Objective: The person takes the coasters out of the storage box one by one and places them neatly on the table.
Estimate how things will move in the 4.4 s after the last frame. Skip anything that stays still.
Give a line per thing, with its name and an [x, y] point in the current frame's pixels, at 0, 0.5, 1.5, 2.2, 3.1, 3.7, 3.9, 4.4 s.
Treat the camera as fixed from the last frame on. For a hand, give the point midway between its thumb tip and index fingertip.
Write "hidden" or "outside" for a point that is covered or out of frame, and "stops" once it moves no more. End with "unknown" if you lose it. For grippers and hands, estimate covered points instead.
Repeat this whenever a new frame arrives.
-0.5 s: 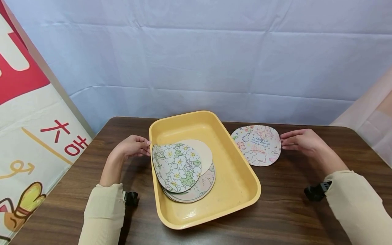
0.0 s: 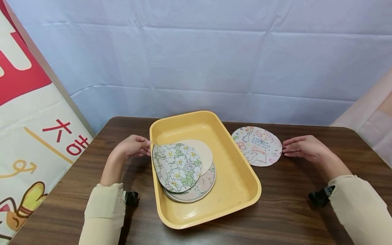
right hand: [287, 145] [288, 148] [286, 154] [284, 151] [280, 145] stops

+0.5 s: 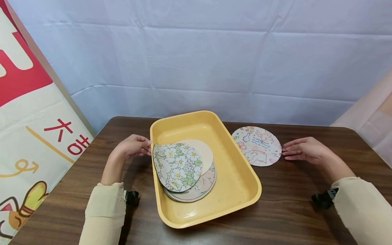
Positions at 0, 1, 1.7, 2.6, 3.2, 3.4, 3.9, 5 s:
right hand: [288, 148] [286, 154] [284, 151] [280, 145] [282, 145] [282, 146] [282, 146] [277, 131]

